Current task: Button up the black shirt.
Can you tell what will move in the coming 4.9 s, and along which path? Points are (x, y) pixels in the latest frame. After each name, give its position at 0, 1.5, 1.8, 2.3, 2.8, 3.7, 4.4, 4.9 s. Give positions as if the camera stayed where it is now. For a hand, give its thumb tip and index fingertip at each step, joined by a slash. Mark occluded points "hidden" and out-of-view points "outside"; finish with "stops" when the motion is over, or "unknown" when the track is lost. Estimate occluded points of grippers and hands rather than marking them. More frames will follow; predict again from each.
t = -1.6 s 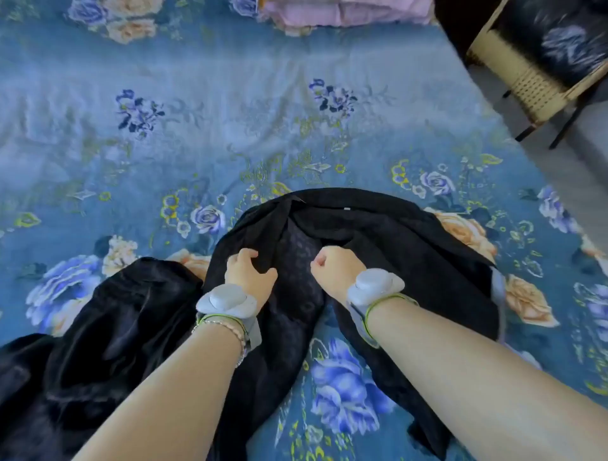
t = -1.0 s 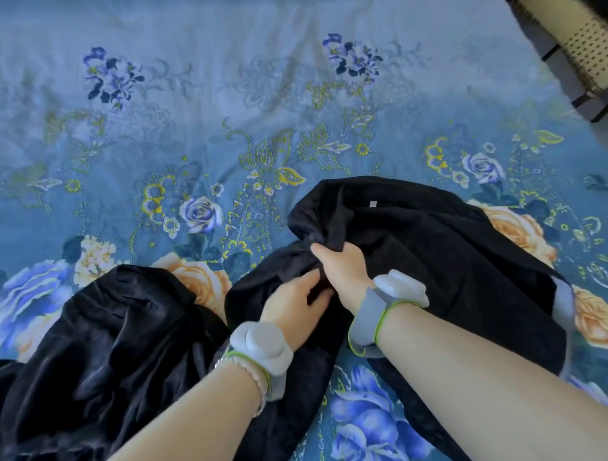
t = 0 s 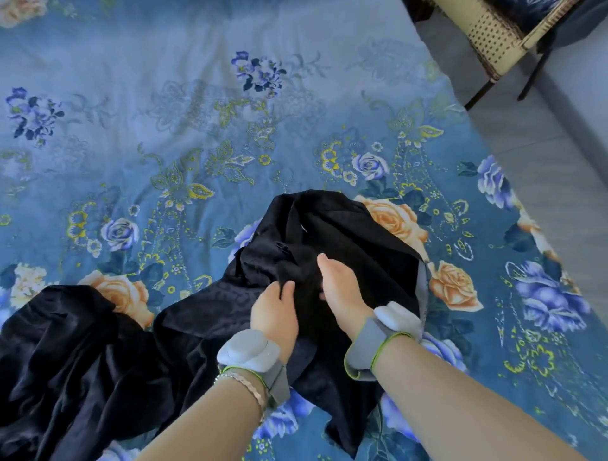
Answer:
black satin shirt: (306, 290) (200, 358) (182, 346) (191, 344) (190, 324) (186, 349) (198, 345) (192, 346)
left hand: (289, 276)/(293, 287) (152, 305)/(155, 327) (122, 320)/(154, 342) (165, 315)/(192, 327) (178, 332)/(175, 358) (159, 330)/(169, 332) (147, 327)/(159, 322) (207, 367)/(173, 399)
right hand: (319, 256)/(313, 272) (196, 343)/(196, 345) (200, 339)/(175, 335) (196, 398)/(186, 401) (173, 353)/(178, 359) (206, 335)/(197, 343) (227, 315)/(217, 320) (225, 310)/(230, 310)

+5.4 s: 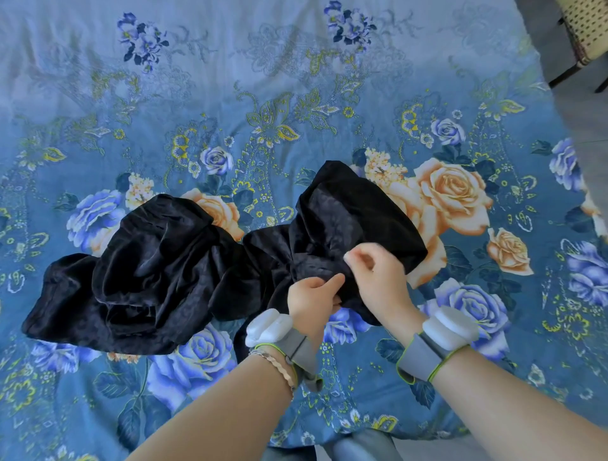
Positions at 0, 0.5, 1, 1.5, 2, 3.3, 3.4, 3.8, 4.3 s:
black satin shirt: (325, 247) (325, 242) (331, 235) (337, 227) (329, 237) (330, 240) (330, 239) (333, 239) (334, 233)
left hand: (342, 275)/(325, 295) (334, 257)/(334, 274) (331, 258)/(334, 265) (333, 236)/(338, 236) (301, 219)/(298, 212) (321, 241)/(329, 222) (317, 238)/(321, 221) (325, 246)/(316, 241) (326, 241)/(328, 236)
right hand: (348, 252)/(348, 256) (340, 256)/(337, 257) (329, 250)/(327, 252) (341, 232)/(335, 233) (338, 260)/(349, 245) (337, 239)/(340, 228) (340, 243)/(349, 233) (342, 234)/(346, 232) (340, 246)/(334, 242)

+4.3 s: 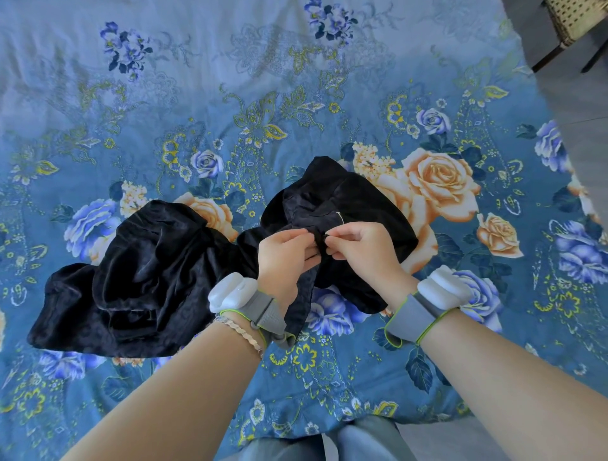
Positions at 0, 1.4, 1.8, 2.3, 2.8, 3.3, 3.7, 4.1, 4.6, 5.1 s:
black satin shirt: (321, 228) (319, 228) (321, 229) (322, 226) (319, 230) (321, 214) (313, 226) stops
left hand: (314, 236)/(314, 231) (292, 198)/(299, 206) (301, 209)/(303, 206) (300, 249)/(317, 216) (290, 237)/(299, 230) (298, 243)/(308, 209) (303, 242)/(305, 251) (313, 245)/(307, 239) (315, 237)/(308, 229) (313, 241)/(311, 236)
right hand: (327, 240)/(321, 236) (328, 247)/(328, 232) (331, 238)/(344, 239) (317, 256)/(324, 248) (334, 223)/(325, 220) (303, 218)/(311, 237) (325, 237)/(341, 231) (322, 237)/(316, 230) (319, 238)/(317, 232) (318, 244)/(316, 238)

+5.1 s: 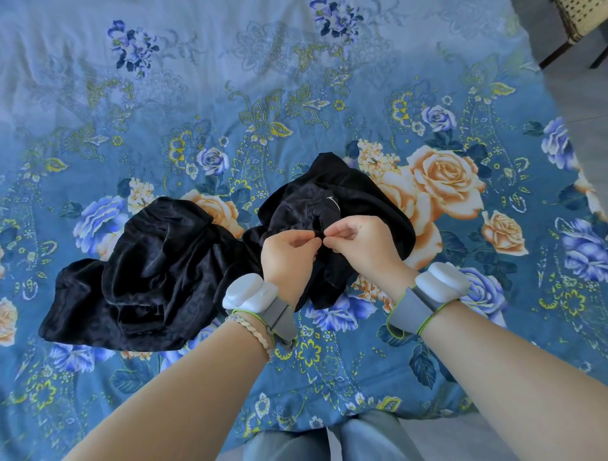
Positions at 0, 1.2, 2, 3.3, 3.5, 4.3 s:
left hand: (319, 237)/(316, 232) (314, 233)/(322, 235) (305, 245)/(308, 228) (328, 243)/(319, 230) (321, 241)/(308, 226) (301, 203)/(308, 206)
right hand: (323, 239)/(322, 234) (320, 239)/(329, 231) (318, 239)/(325, 236) (328, 231)/(325, 232) (331, 232)/(328, 237) (326, 254)/(339, 259)

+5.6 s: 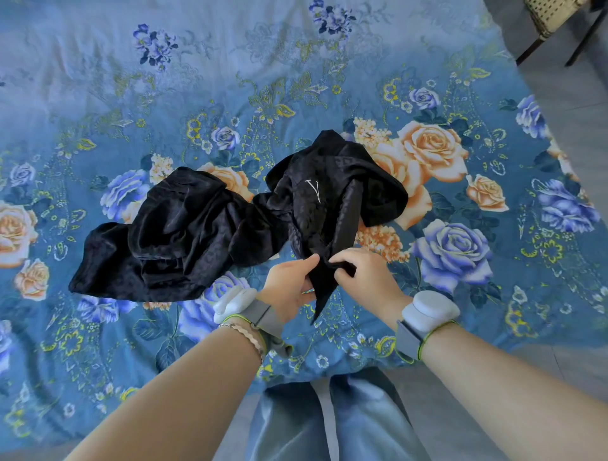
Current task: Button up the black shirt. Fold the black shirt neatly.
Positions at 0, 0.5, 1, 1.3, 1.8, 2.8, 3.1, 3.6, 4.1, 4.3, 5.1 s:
black satin shirt: (321, 204) (321, 204) (321, 201) (322, 200) (322, 198) (320, 189) (321, 190) (321, 195) (316, 210) (317, 217) (289, 228)
left hand: (319, 259)/(324, 265) (325, 254)/(328, 263) (323, 242)/(314, 236) (323, 247)/(313, 240) (321, 249)/(320, 241) (312, 229)/(315, 227) (318, 224)/(322, 227) (297, 234)/(303, 236) (283, 177)/(265, 169) (283, 176)/(279, 186) (314, 81)/(304, 113)
right hand: (342, 267)/(328, 260) (327, 259)/(325, 256) (330, 247)/(326, 251) (333, 244)/(326, 245) (330, 245)/(322, 247) (323, 232)/(326, 232) (331, 237)/(334, 236) (339, 224)/(327, 224) (314, 182)/(309, 163) (317, 199)/(316, 199) (300, 112)/(300, 134)

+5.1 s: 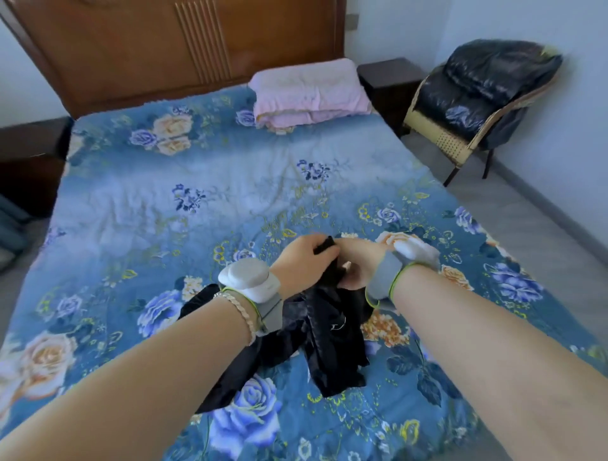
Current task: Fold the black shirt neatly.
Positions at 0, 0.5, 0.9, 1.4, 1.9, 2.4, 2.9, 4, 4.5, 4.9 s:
black satin shirt: (331, 318) (341, 335) (340, 297) (316, 286) (327, 302) (339, 298) (295, 278) (424, 426) (400, 426) (335, 334)
left hand: (337, 245)/(335, 259) (300, 269)/(285, 245) (253, 264)/(257, 257) (251, 201)/(260, 205) (265, 265)/(277, 278) (287, 304)/(279, 302) (206, 193)/(195, 214) (324, 363)/(310, 400) (260, 322)/(258, 338) (257, 269)/(248, 273)
right hand: (324, 252)/(328, 265) (320, 234)/(320, 243) (356, 173)/(358, 196) (387, 201)/(382, 207) (389, 193)/(376, 213) (361, 172)/(375, 203) (386, 273)/(380, 243) (533, 294)/(520, 309) (431, 315)/(452, 287) unknown

